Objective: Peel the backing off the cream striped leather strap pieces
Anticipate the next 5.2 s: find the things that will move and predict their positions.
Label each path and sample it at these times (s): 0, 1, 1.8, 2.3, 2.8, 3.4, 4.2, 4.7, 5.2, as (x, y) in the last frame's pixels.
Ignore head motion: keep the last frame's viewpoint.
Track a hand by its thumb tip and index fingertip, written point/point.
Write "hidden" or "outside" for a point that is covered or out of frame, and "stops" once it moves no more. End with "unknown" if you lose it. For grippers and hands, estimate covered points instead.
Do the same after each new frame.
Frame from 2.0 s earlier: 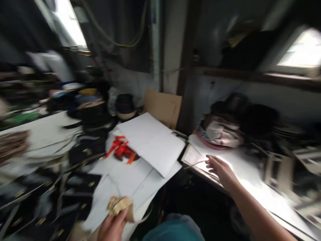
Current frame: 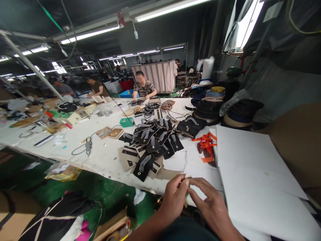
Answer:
roll of masking tape: (187, 187) (154, 161) (165, 158) (161, 152) (173, 154) (182, 153) (185, 164) (176, 160) (177, 160)
cream and black striped leather piece: (168, 149) (168, 149) (168, 149) (168, 149) (168, 149) (168, 149) (166, 142) (176, 145) (179, 149)
left hand: (188, 180)/(193, 182) (154, 160)/(158, 162) (164, 156)/(167, 158) (164, 142)/(166, 149) (171, 145)/(175, 151) (168, 150)/(169, 149) (168, 146)/(170, 146) unknown
right hand: (190, 189)/(186, 181) (156, 159)/(156, 162) (166, 156)/(167, 158) (166, 146)/(167, 147) (181, 142)/(180, 147) (188, 144)/(185, 150) (185, 156)/(182, 162) (176, 146)/(177, 154) (176, 148)/(177, 155)

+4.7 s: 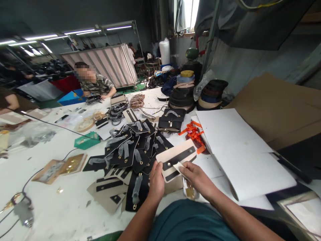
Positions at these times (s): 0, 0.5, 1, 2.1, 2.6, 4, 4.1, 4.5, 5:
roll of masking tape: (190, 187) (188, 185) (174, 184) (193, 181) (192, 181) (188, 179) (188, 178) (189, 176) (187, 180)
cream and black striped leather piece: (177, 160) (182, 164) (178, 165) (173, 174) (178, 176) (186, 141) stops
cream and black striped leather piece: (162, 144) (162, 144) (162, 144) (162, 144) (162, 144) (162, 144) (162, 144) (159, 147) (175, 159)
right hand: (180, 166)/(184, 175) (180, 167)/(184, 174) (171, 183)/(173, 190) (189, 166)/(192, 174) (184, 163)/(187, 171) (186, 176)/(186, 179) (185, 175)/(188, 181) (187, 167)/(188, 176) (173, 160)/(178, 170)

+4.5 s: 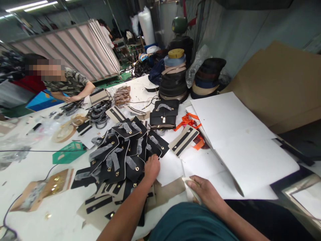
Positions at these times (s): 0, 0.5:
roll of masking tape: (192, 191) (191, 203)
cream and black striped leather piece: (153, 151) (172, 185)
left hand: (157, 160)/(158, 157) (155, 173)/(159, 173)
right hand: (189, 181)/(191, 190) (171, 178)/(178, 187)

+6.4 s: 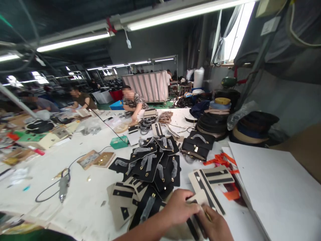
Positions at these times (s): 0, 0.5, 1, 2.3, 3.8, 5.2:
roll of masking tape: (206, 220) (201, 224) (196, 228) (207, 234) (221, 227) hidden
cream and black striped leather piece: (197, 213) (192, 195) (182, 209) (181, 213) (186, 186) hidden
left hand: (199, 211)/(200, 209) (185, 203)/(188, 197) (180, 192)/(179, 194) (185, 220)/(185, 230) (195, 197)/(198, 206) unknown

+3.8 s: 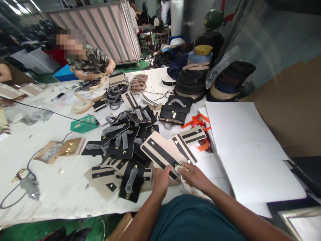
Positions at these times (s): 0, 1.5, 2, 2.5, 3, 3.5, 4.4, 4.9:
roll of masking tape: (191, 185) hidden (185, 211) (190, 208) (195, 204) (206, 206) (190, 186) (192, 189)
cream and black striped leather piece: (163, 155) hidden (192, 126) stops
cream and black striped leather piece: (131, 181) hidden (128, 190) (121, 186) (141, 200) (183, 208) (173, 175) (169, 174)

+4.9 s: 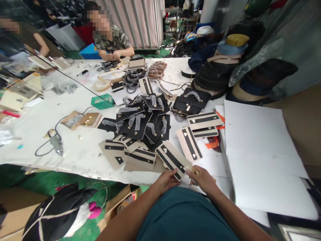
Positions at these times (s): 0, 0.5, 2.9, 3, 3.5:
roll of masking tape: (194, 177) (196, 177) (180, 173) stops
cream and black striped leather piece: (173, 160) (174, 156) (199, 136) stops
left hand: (178, 168)/(179, 171) (179, 169)/(179, 164) (144, 159)/(143, 163) (145, 161)/(144, 164) (148, 161)/(149, 165)
right hand: (187, 170)/(190, 175) (189, 170)/(192, 176) (177, 166)/(180, 170) (178, 167)/(182, 170) (177, 164)/(180, 172)

